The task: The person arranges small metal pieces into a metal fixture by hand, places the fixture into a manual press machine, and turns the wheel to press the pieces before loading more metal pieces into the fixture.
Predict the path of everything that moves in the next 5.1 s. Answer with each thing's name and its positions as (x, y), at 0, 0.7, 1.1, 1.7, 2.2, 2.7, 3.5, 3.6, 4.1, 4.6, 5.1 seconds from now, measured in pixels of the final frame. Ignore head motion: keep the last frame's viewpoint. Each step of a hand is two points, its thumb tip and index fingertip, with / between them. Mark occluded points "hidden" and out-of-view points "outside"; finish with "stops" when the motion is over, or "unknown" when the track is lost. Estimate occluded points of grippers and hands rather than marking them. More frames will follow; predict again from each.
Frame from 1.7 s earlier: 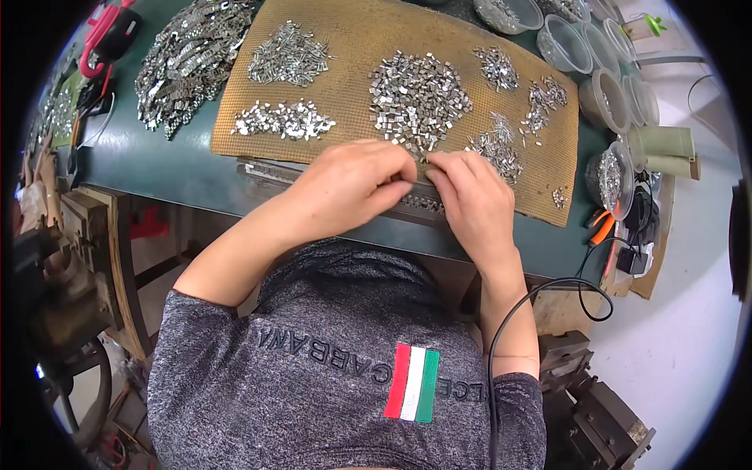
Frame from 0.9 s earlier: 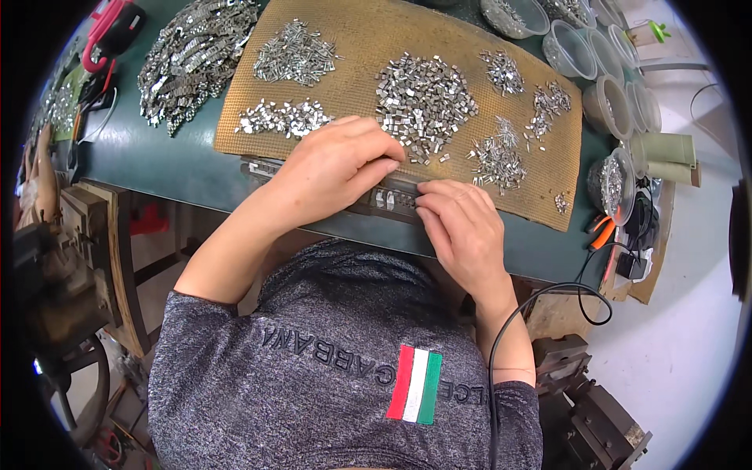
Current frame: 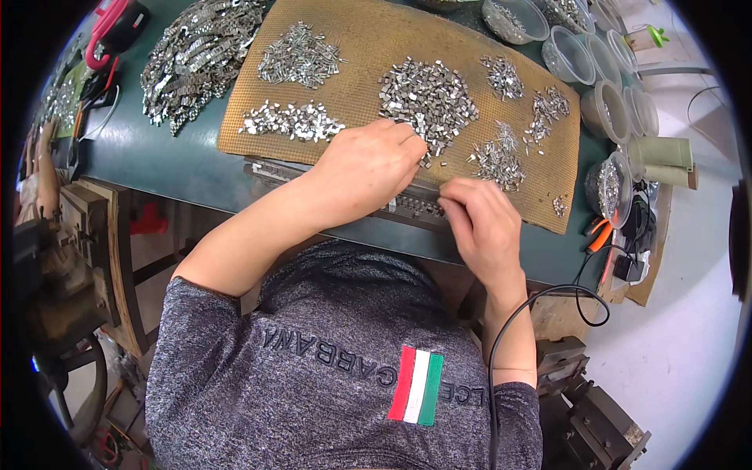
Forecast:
long slotted metal fixture: (409, 207) (396, 204) (392, 202) (409, 209) (409, 209) (410, 206) (416, 209) (417, 209) (409, 205) (438, 193) (454, 191)
flat metal fixture cover bar: (275, 172) (275, 172) (275, 172) (275, 172) (275, 172) (275, 172) (275, 172) (275, 172) (275, 172) (331, 188) (329, 192)
left hand: (412, 167)/(408, 157) (407, 160)/(402, 150) (387, 164)/(391, 147) (391, 195)/(393, 183) (394, 201)/(401, 191) (396, 198)/(401, 187) (398, 204)/(399, 189) (400, 204)/(399, 188) (381, 193)/(377, 178) (312, 199)/(297, 175) (294, 223)/(276, 197)
right hand: (443, 200)/(449, 191) (417, 225)/(425, 207) (413, 219)/(423, 209) (450, 174)/(455, 167) (438, 182)/(444, 176) (433, 205)/(434, 194) (460, 218)/(464, 208) (458, 219)/(463, 208) (460, 220)/(465, 207) (489, 228)/(490, 218) (504, 232)/(506, 220)

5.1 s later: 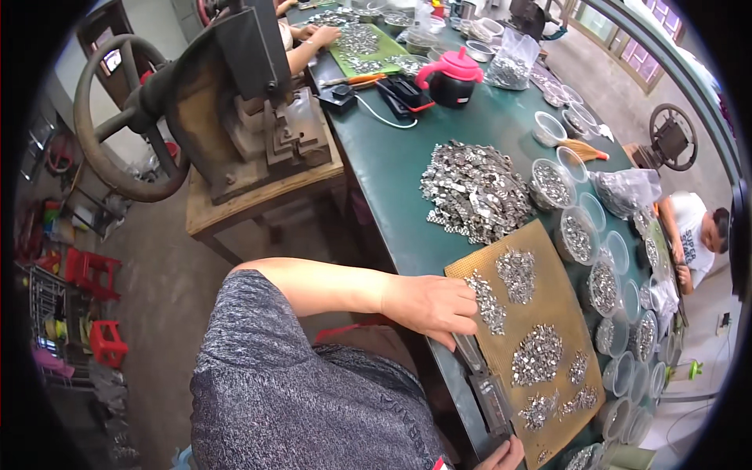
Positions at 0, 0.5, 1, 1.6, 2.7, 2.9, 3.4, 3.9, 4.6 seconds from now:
long slotted metal fixture: (490, 403) (476, 438) (462, 386) (451, 391) (487, 436) (487, 436) (487, 436) (487, 436) (462, 391)
flat metal fixture cover bar: (468, 350) (473, 429) (463, 390) (449, 394) (480, 438) (480, 438) (480, 438) (480, 438) (456, 392)
left hand: (448, 349)/(462, 332) (485, 442)/(494, 431) (476, 381)/(500, 369) (465, 387)/(484, 377) (518, 384)/(523, 375) (535, 380)/(537, 370) (540, 285)/(543, 280) (534, 301)/(537, 296) (531, 327)/(534, 322)
right hand: (507, 442)/(514, 437) (498, 437)/(511, 430) (493, 428)/(504, 427) (474, 434)/(495, 418) (574, 432)/(577, 427) outside (548, 441)/(552, 435) (525, 436)/(530, 432) (501, 427)/(508, 425)

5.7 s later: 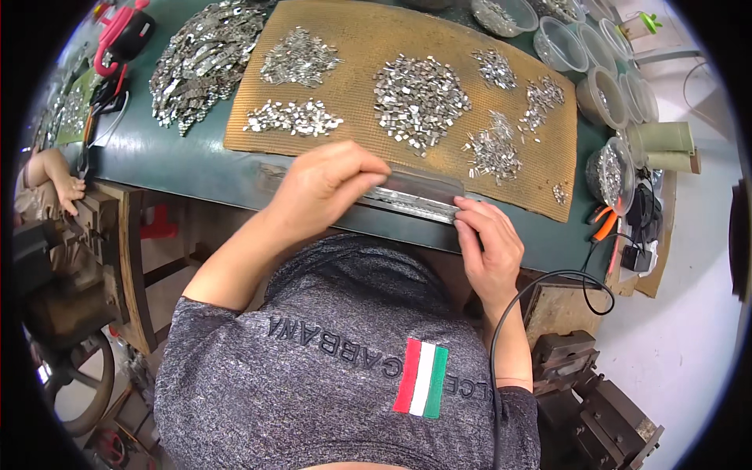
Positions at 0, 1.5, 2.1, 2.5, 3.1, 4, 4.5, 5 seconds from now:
long slotted metal fixture: (407, 204) (429, 221) stops
flat metal fixture cover bar: (404, 210) (427, 230) stops
left hand: (378, 180)/(380, 171) (396, 210)/(400, 196) unknown
right hand: (457, 221)/(460, 213) (531, 203)/(524, 207) (526, 217)/(519, 223) (526, 209)/(521, 211) (526, 203)/(520, 206) (533, 204)/(525, 207) (527, 207)/(519, 209) (511, 203)/(510, 203)

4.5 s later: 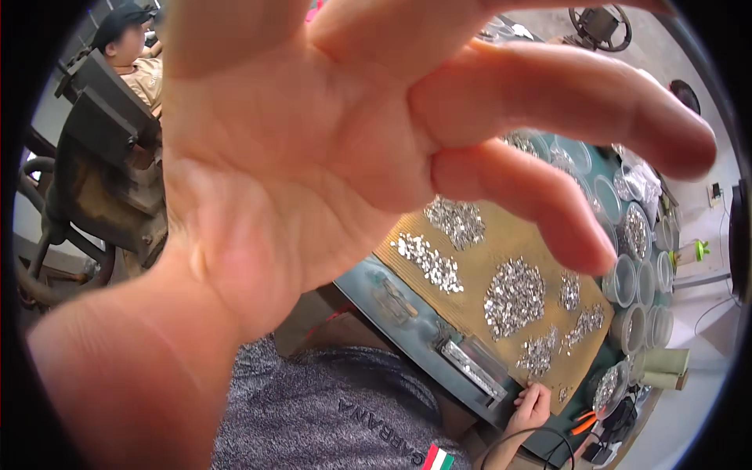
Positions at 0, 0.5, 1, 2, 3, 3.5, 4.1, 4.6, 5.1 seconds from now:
left hand: (180, 134)/outside (466, 332)/(496, 312) (449, 362)/(472, 351) (450, 357)/(467, 348) (469, 243)/(471, 233) (477, 249)/(478, 241) (450, 279)/(465, 270) (446, 299)/(452, 293) (465, 353)/(473, 350)
right hand: (535, 386)/(528, 386) (526, 379)/(525, 379) (501, 388)/(512, 384) (527, 379)/(531, 376) (528, 383)/(531, 381) (495, 388)/(502, 385) (490, 391)/(499, 382) (516, 385)/(523, 380) (540, 373)/(544, 375)

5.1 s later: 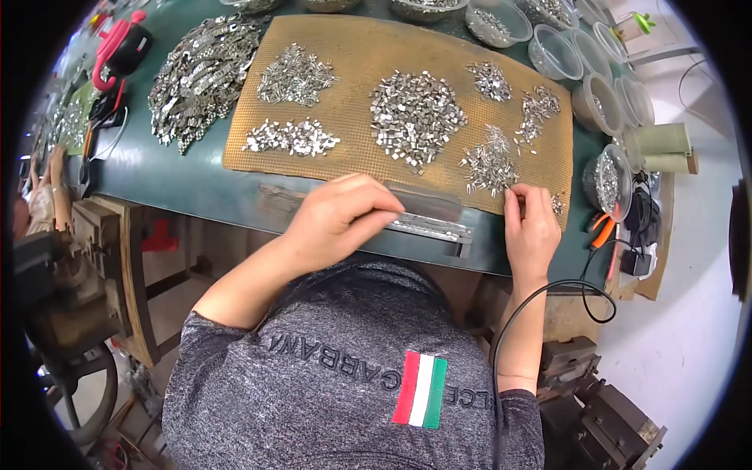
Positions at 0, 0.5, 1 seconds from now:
left hand: (387, 214)/(392, 206) (397, 226)/(401, 218) (378, 204)/(387, 182)
right hand: (509, 193)/(515, 193) (510, 207)/(514, 198) (506, 212)/(505, 205)

